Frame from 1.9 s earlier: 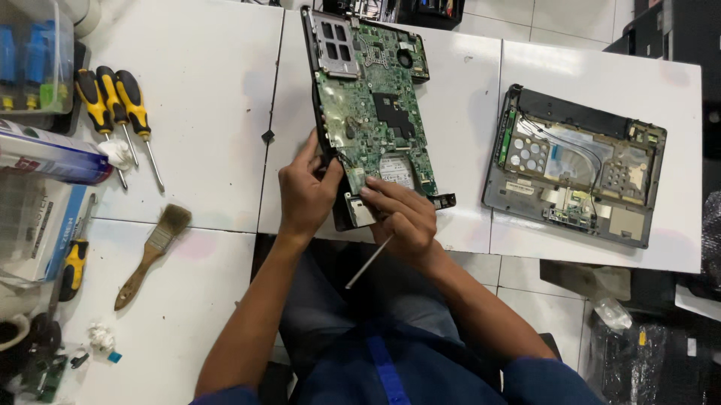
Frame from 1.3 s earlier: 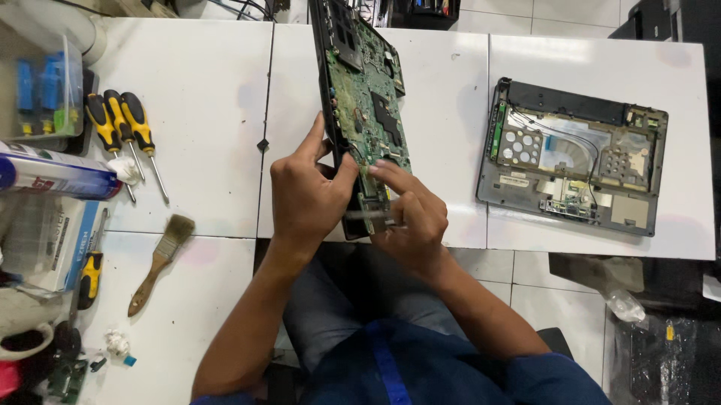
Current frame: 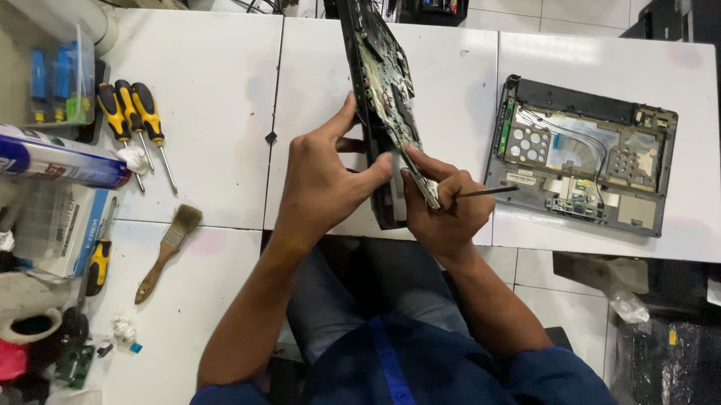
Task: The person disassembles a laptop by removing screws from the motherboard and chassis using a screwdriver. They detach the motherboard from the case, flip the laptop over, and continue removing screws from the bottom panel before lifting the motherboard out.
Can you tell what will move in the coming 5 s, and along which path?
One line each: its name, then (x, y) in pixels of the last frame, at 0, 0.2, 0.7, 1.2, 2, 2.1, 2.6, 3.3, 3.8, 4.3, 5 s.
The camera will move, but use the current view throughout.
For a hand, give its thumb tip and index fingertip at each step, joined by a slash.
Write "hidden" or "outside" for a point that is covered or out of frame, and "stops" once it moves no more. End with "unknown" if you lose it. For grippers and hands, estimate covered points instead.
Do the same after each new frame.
green laptop motherboard: (389, 96) (421, 104) (399, 113) (346, 130) (331, 145) (335, 143) (342, 140) (346, 138) (346, 143) (342, 145) (337, 153)
black laptop bottom case with optical drive: (370, 118) (407, 132) (387, 129) (384, 185) (371, 194) (376, 191) (385, 189) (388, 180) (416, 194) (396, 187) (378, 184)
long green-handled screwdriver: (467, 195) (558, 140) (489, 213) (367, 274) (356, 293) (364, 292) (374, 296) (348, 241) (327, 184) (324, 186) (370, 190)
left hand: (389, 156)/(352, 93) (377, 158)/(372, 84) (400, 152)/(393, 109) (321, 185)/(308, 193) (319, 212)/(304, 205) (320, 196)/(311, 203) (331, 205)/(325, 205) (326, 200)/(324, 194) (333, 213)/(330, 203) (328, 218)/(324, 208) (324, 219)/(322, 217)
right hand: (400, 169)/(431, 205) (450, 143)/(472, 168) (419, 186)/(453, 223) (373, 232)/(386, 243) (353, 252)/(366, 256) (361, 247)/(375, 254) (373, 249)/(383, 252) (355, 226)/(379, 235) (339, 218)/(359, 202) (342, 216)/(353, 205) (358, 258)/(379, 229)

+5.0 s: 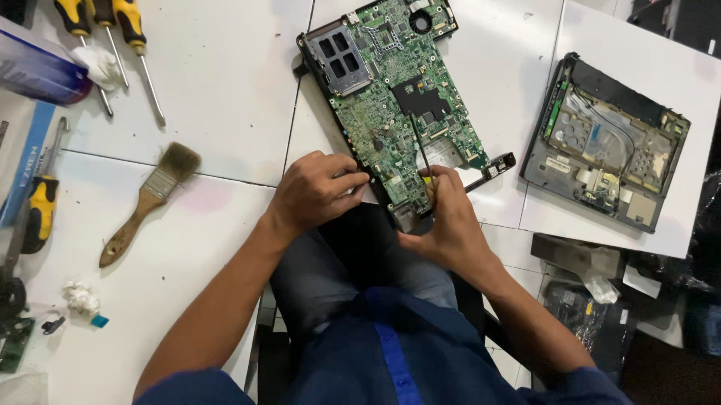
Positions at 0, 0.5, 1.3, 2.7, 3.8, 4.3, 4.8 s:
green laptop motherboard: (394, 107) (394, 108) (397, 105) (418, 97) (439, 101) (437, 93) (291, 40)
black laptop bottom case with optical drive: (439, 152) (439, 155) (439, 155) (395, 180) (424, 174) (424, 174) (401, 111)
long green-handled screwdriver: (425, 158) (427, 160) (406, 163) (459, 131) (516, 139) (550, 164) (513, 91)
left hand: (366, 184)/(364, 182) (365, 182)/(363, 180) (386, 171)/(385, 173) (384, 200)/(372, 194) (393, 92)/(353, 97) (392, 102)/(365, 82) (249, 71)/(216, 47)
right hand: (398, 233)/(433, 204) (393, 235)/(429, 204) (384, 230)/(423, 202) (415, 220)/(464, 194) (463, 223)/(507, 206) (477, 227)/(518, 199) (464, 118)/(492, 113)

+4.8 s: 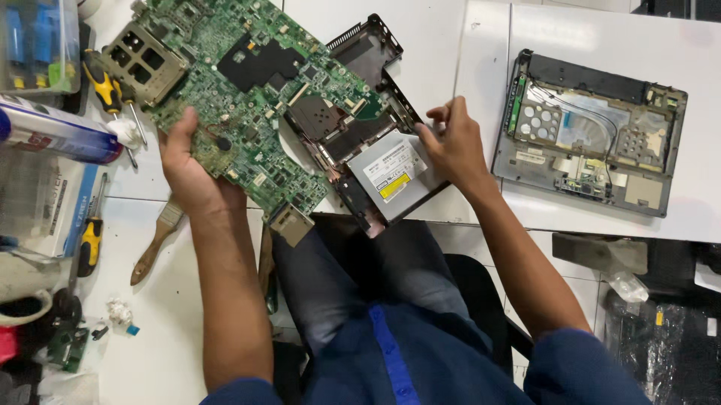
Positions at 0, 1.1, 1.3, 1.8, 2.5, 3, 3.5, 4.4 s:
green laptop motherboard: (231, 90) (210, 121) (340, 123) (395, 151) (369, 160) (370, 152) (374, 153) (373, 110)
black laptop bottom case with optical drive: (360, 129) (509, 105) (606, 132) (640, 151) (628, 150) stops
long green-handled screwdriver: (453, 96) (612, 100) (704, 169) (704, 212) (666, 199) (592, 154) (492, 141) (504, 138)
left hand: (197, 118)/(176, 105) (182, 155)/(181, 160) (306, 124)/(293, 90) (410, 105)/(415, 105) (407, 107)/(400, 94) (430, 187)/(437, 140) (406, 193)/(417, 164) (408, 62)/(395, 72)
right hand: (414, 127)/(438, 118) (565, 106)/(581, 119) (643, 159)/(647, 170) (662, 193)/(660, 213) (632, 186)/(654, 204) (574, 171)/(576, 183) (489, 170)/(483, 167) (500, 169)/(495, 167)

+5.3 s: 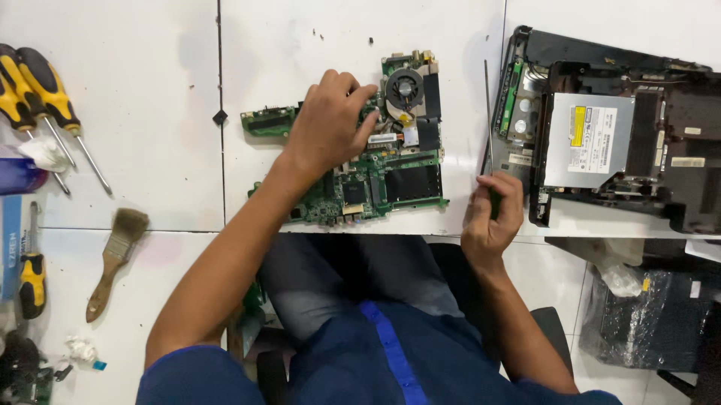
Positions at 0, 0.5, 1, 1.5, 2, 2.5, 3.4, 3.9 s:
green laptop motherboard: (355, 158) (378, 174) (361, 168) stops
long green-handled screwdriver: (490, 152) (462, 158) (450, 149) (372, 101) (331, 96) (322, 91) (387, 72) (409, 45)
small black plastic piece: (220, 117) (220, 117) (220, 117) (220, 117) (220, 117) (186, 112) (178, 96) (180, 103)
left hand: (377, 114)/(373, 90) (406, 127)/(405, 113) (250, 101)/(257, 90) (215, 135)/(190, 115) (223, 132)/(189, 111) (183, 108)/(177, 100) (195, 101)/(174, 78) (183, 103)/(165, 86)
right hand: (484, 189)/(478, 180) (462, 189)/(453, 182) (453, 188)/(443, 181) (392, 138)/(383, 110) (339, 117)/(340, 100) (333, 119)/(334, 93) (402, 101)/(395, 88) (412, 50)/(401, 46)

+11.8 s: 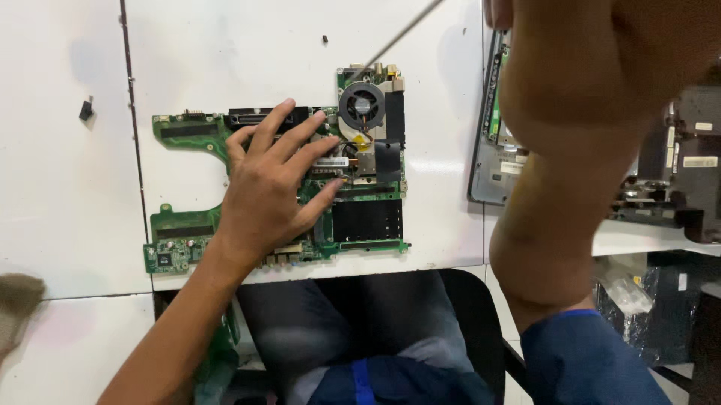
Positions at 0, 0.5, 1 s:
long green-handled screwdriver: hidden (469, 173) (462, 138)

